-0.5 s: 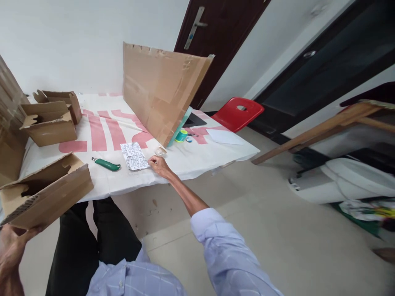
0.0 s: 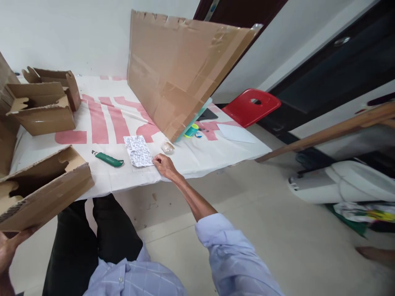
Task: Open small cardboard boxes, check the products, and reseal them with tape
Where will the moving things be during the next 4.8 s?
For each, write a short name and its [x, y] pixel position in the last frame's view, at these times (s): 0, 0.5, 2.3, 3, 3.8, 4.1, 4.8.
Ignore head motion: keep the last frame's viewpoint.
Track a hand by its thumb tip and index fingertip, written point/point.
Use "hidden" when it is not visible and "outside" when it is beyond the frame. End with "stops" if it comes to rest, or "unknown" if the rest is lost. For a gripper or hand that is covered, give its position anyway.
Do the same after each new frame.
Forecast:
small cardboard box: [38, 195] [40, 192] outside outside hidden hidden hidden
blue snack packet: hidden hidden hidden [39, 187] outside [21, 186] outside
right hand: [154, 161]/[154, 163] [153, 163]/[153, 163] [78, 187]/[76, 185] [51, 164]/[62, 171] [0, 194]/[29, 174] [39, 169]/[50, 173] outside

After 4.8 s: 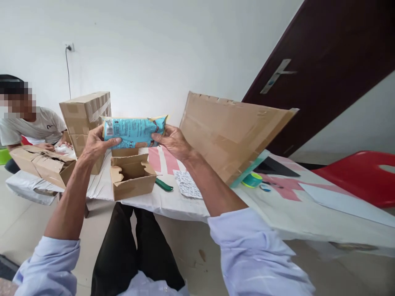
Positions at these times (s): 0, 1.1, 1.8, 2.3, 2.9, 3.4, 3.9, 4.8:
small cardboard box: [133, 176] [133, 176] [126, 157] [128, 146] [129, 143] stops
blue snack packet: [134, 132] [130, 152] hidden hidden hidden hidden hidden hidden
small cardboard box: [54, 167] [54, 167] [54, 167] [54, 167] [54, 167] [54, 167] [54, 167] [89, 180]
left hand: [123, 141]/[118, 132] [117, 148]/[116, 148] [133, 168]/[132, 171] [135, 154]/[134, 157] [139, 166]/[140, 162] [139, 203]/[143, 198] [87, 193]/[79, 184] [99, 193]/[94, 179]
right hand: [149, 135]/[146, 127] [147, 165]/[146, 169] [156, 170]/[156, 169] [166, 186]/[163, 181] [165, 187]/[163, 182] [166, 187]/[164, 182] [165, 190]/[164, 185] [165, 189]/[164, 185]

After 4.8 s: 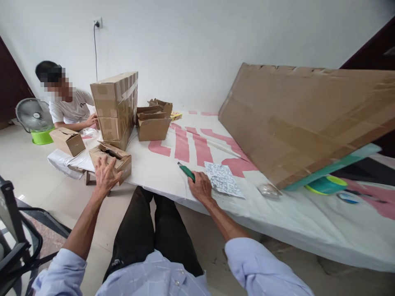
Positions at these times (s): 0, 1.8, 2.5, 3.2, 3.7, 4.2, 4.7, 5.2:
small cardboard box: [112, 161] [161, 174] [155, 174] [154, 186] [154, 185] [157, 186] [155, 174] [148, 162]
crumpled ball of clear tape: [268, 191] [268, 191] [268, 191] [268, 191] [268, 191] [268, 191] [268, 191] [274, 178]
left hand: [121, 173]/[117, 160] [149, 192]/[140, 163] [129, 174]/[133, 164] [139, 196]/[134, 166] [140, 195]/[136, 165] [142, 194]/[139, 163] [145, 176]/[140, 153] [143, 164]/[133, 144]

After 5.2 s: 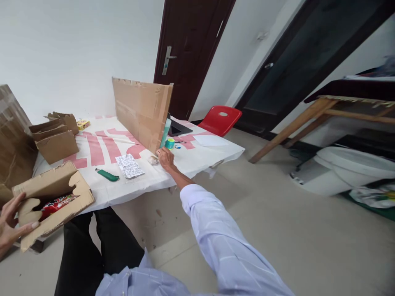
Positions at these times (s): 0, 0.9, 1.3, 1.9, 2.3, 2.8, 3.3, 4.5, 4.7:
small cardboard box: [52, 204] [47, 191] [54, 198] stops
crumpled ball of clear tape: [153, 160] [154, 160] [143, 163] [93, 242] [90, 250] [86, 247] [82, 252] [87, 256] [85, 257]
left hand: [40, 214]/[25, 192] [32, 193]/[16, 189] [44, 217]/[32, 209] [89, 266]/[85, 227] [69, 295]/[77, 241] [82, 273]/[75, 239] [84, 270]/[66, 247] [77, 283]/[74, 242] [73, 277]/[78, 248]
right hand: [158, 153]/[156, 155] [151, 154]/[153, 153] [140, 160]/[144, 164] [82, 243]/[89, 248] [81, 238]/[87, 241] [91, 242]/[88, 251] [102, 248]/[100, 254] [102, 245]/[104, 250] [94, 256]/[85, 267]

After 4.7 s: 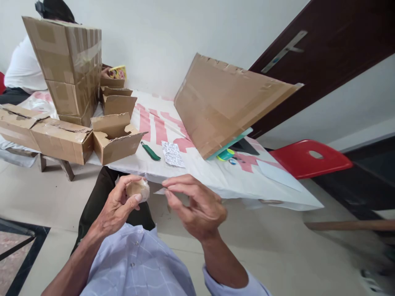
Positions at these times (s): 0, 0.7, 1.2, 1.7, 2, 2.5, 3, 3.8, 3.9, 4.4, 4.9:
crumpled ball of clear tape: [138, 191] [136, 189] [134, 190] [133, 188] [134, 188] [135, 186] [134, 186] [143, 199] [142, 199] stops
left hand: [141, 196]/[143, 181] [142, 195]/[137, 207] [142, 194]/[135, 206] [143, 202]/[140, 203] [141, 199]/[140, 206] [138, 200]/[138, 204] [137, 202]/[141, 199] [149, 212]/[150, 190] [148, 211]/[149, 188] [150, 214]/[151, 187] [145, 201]/[152, 186]
right hand: [167, 191]/[165, 193] [146, 199]/[140, 208] [142, 201]/[141, 211] [143, 200]/[149, 205] [141, 202]/[145, 205] [147, 195]/[137, 211] [156, 208]/[158, 212] [153, 201]/[161, 209] [150, 200]/[160, 207] [147, 200]/[157, 205] [146, 199]/[158, 204]

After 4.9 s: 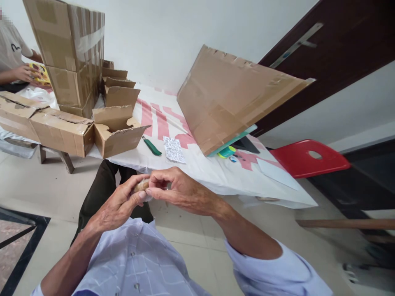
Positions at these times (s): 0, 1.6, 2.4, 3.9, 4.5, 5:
crumpled ball of clear tape: [143, 188] [151, 199] [142, 189] [137, 186] [137, 181] [138, 181]
left hand: [147, 193]/[154, 179] [145, 202]/[151, 191] [144, 194]/[151, 179] [135, 179]/[139, 175] [136, 184]/[136, 170] [134, 179]/[133, 169]

